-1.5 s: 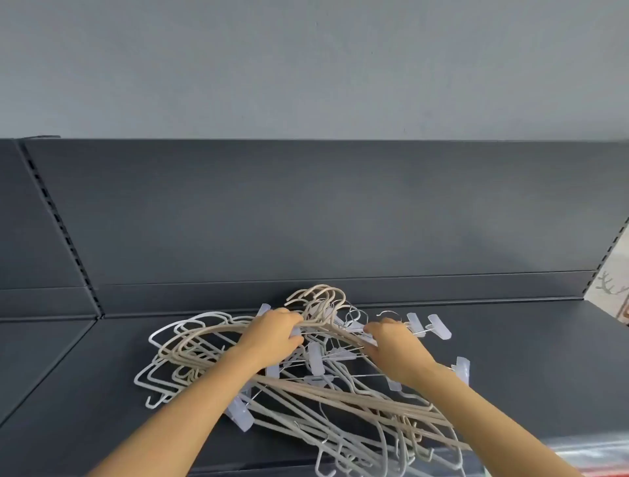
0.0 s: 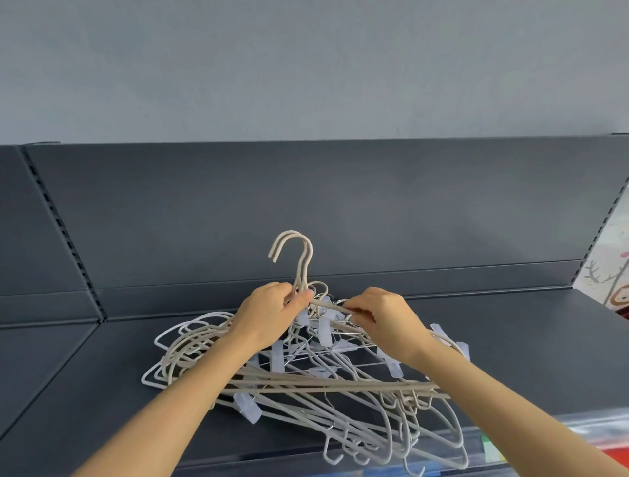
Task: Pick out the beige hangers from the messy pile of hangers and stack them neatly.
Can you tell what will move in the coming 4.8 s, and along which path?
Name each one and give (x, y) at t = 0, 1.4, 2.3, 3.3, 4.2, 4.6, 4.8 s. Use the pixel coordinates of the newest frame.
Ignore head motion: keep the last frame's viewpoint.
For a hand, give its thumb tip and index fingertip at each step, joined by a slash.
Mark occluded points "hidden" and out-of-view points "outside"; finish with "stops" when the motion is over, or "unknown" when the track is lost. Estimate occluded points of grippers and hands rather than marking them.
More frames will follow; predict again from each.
bunch of beige hangers: (300, 346) (284, 348) (313, 345) (317, 349) (306, 336) (274, 331) (237, 337)
beige hanger: hidden (326, 340) (347, 315) (341, 306) hidden hidden hidden
left hand: (311, 287)/(290, 312) (285, 284)/(266, 315) (304, 268)/(302, 262) (314, 270)/(315, 261) (281, 246)/(278, 270) (260, 235)/(255, 261) (221, 239)/(218, 263)
right hand: (354, 310)/(343, 312) (361, 312)/(358, 317) (390, 297)/(384, 299) (380, 290)/(375, 291) (354, 327)/(330, 288) (332, 317)/(316, 305) (292, 306)/(274, 285)

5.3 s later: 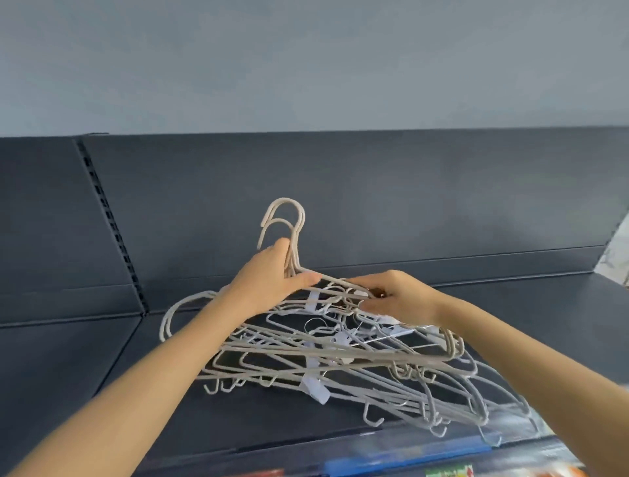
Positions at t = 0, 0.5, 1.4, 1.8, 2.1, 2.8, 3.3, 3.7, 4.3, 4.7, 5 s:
bunch of beige hangers: (300, 320) (321, 316) (324, 324) (329, 323) (327, 324) (313, 301) (339, 311) (344, 315) (325, 288) (329, 288) (328, 298)
left hand: (319, 274)/(296, 259) (323, 315)/(308, 248) (309, 287)/(294, 293) (310, 284)/(296, 291) (311, 282)/(296, 291) (293, 256)/(277, 271) (322, 269)/(315, 282) (323, 279)/(317, 288) (300, 248)/(312, 253) (310, 249)/(319, 258) (306, 258)/(309, 272)
right hand: (358, 303)/(343, 295) (379, 302)/(359, 294) (462, 297)/(449, 317) (469, 335)/(457, 335) (462, 327)/(450, 323) (462, 329)/(445, 321) (466, 367)/(456, 347) (482, 359)/(469, 345) (499, 341)/(488, 339) (501, 257)/(485, 251) (446, 274)/(448, 287)

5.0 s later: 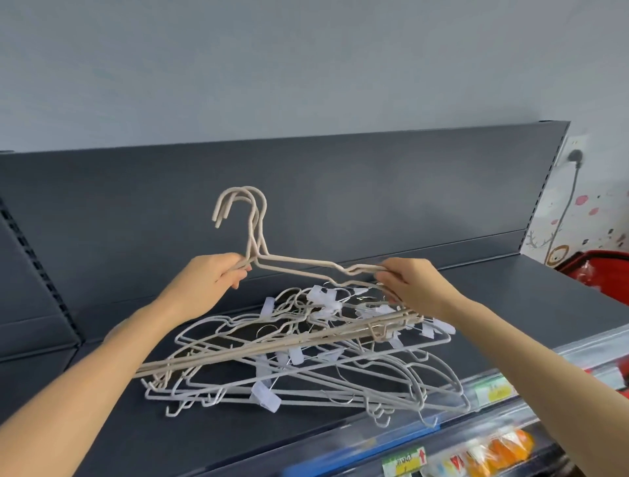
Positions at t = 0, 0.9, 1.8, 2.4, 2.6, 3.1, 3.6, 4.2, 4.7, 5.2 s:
bunch of beige hangers: (267, 307) (279, 326) (272, 309) (270, 298) (268, 299) (257, 322) (247, 352) (241, 359) (232, 356) (222, 358)
beige hanger: hidden (304, 343) (304, 332) (298, 338) (297, 339) (286, 337) (277, 357) (265, 349) (260, 341) (245, 338)
wire hanger with white clips: hidden hidden hidden hidden hidden hidden hidden (348, 316) (353, 324) (390, 302)
left hand: (242, 268)/(245, 282) (255, 286)/(255, 297) (244, 272)/(254, 275) (240, 259)/(247, 269) (239, 259)/(248, 272) (236, 275)/(241, 290) (237, 326)/(235, 329) (223, 321)/(226, 323) (205, 305)/(226, 301) (186, 312)/(216, 291)
right hand: (379, 272)/(382, 284) (413, 326)/(409, 332) (403, 281)/(392, 279) (400, 261)/(386, 259) (397, 261)/(385, 257) (396, 289)/(385, 289) (391, 347)/(374, 343) (388, 356)/(361, 340) (350, 317)/(334, 308) (370, 284)/(375, 297)

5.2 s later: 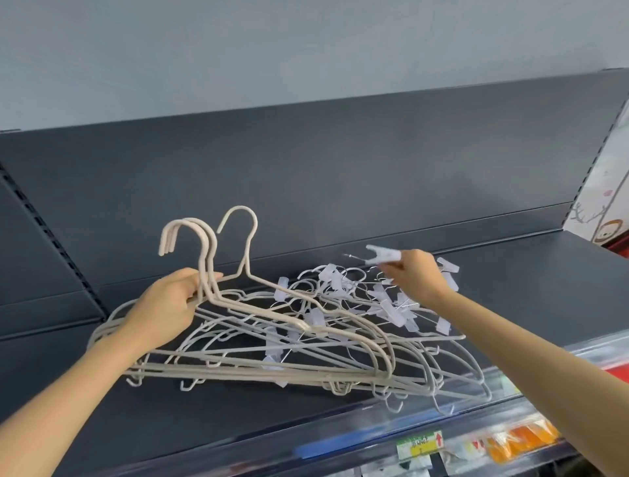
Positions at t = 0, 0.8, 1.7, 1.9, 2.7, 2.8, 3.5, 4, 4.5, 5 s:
bunch of beige hangers: (231, 339) (186, 324) (89, 389) (74, 374) (23, 384) (20, 384) (14, 391) (36, 407) (31, 406) (23, 403)
beige hanger: (254, 320) (193, 312) (51, 305) (16, 345) hidden hidden hidden hidden hidden hidden
left hand: (193, 293)/(223, 272) (120, 292)/(163, 262) outside/(43, 331) outside outside outside outside outside outside (95, 393)/(106, 313)
right hand: (387, 265)/(391, 279) (297, 290)/(293, 301) (149, 305)/(139, 321) (118, 323)/(110, 339) (70, 373)/(60, 364) (62, 375)/(53, 366) (77, 365)/(61, 351) (106, 372)/(107, 379) (52, 446)/(68, 371) (132, 361)/(137, 315)

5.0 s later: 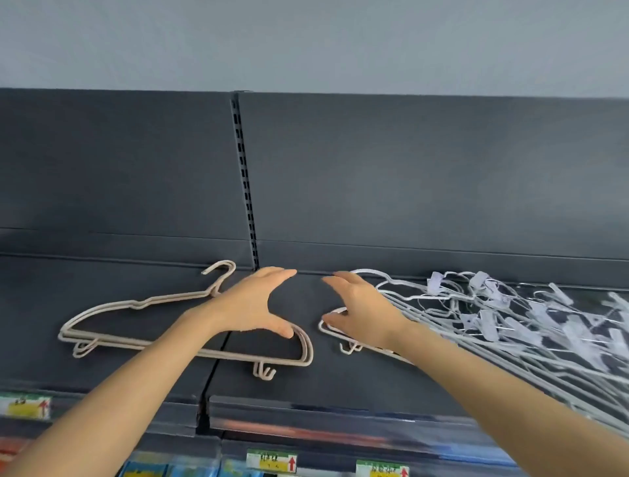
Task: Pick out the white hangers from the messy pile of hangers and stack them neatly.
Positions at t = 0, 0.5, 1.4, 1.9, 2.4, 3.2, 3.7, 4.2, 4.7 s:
bunch of white hangers: (472, 329) (472, 329) (451, 333) (440, 302) (441, 307) (411, 302) (428, 309) (416, 294) (404, 287)
left hand: (295, 333)/(298, 266) (446, 332)/(444, 289) (486, 346)/(467, 276) (462, 328)/(458, 257) (462, 340)/(458, 261) (419, 337)/(420, 260) (426, 342)/(441, 267) (421, 329)/(410, 259) (397, 322)/(392, 256)
right hand: (323, 314)/(323, 275) (501, 328)/(491, 314) (580, 319)/(556, 306) (562, 313)/(530, 314) (588, 321)/(550, 318) (590, 316)/(575, 317) (570, 344)/(579, 350) (524, 388)/(534, 344) (556, 378)/(542, 323)

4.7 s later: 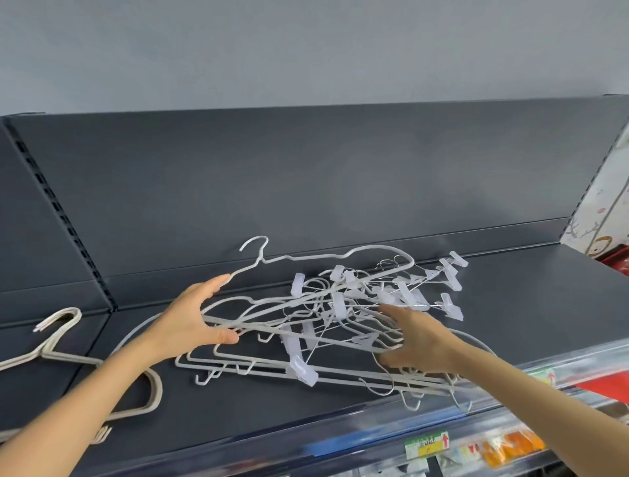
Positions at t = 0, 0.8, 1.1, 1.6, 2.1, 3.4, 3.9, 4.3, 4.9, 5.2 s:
bunch of white hangers: (270, 295) (262, 297) (273, 311) (283, 321) (269, 323) (293, 359) (289, 345) (286, 323) (361, 290) (412, 296)
left hand: (238, 339)/(232, 272) (227, 350)/(220, 272) (237, 347)/(230, 284) (246, 365)/(240, 300) (238, 368)/(226, 308) (257, 409)/(273, 321) (256, 382)/(264, 301) (255, 359)/(257, 279) (314, 335)/(330, 257) (366, 331)/(388, 259)
right hand: (382, 355)/(376, 305) (380, 356)/(369, 290) (376, 365)/(362, 296) (374, 330)/(370, 314) (367, 298)/(363, 303) (362, 387)/(339, 317) (359, 390)/(326, 306) (344, 344)/(332, 274) (415, 269)/(431, 279) (462, 282)/(457, 272)

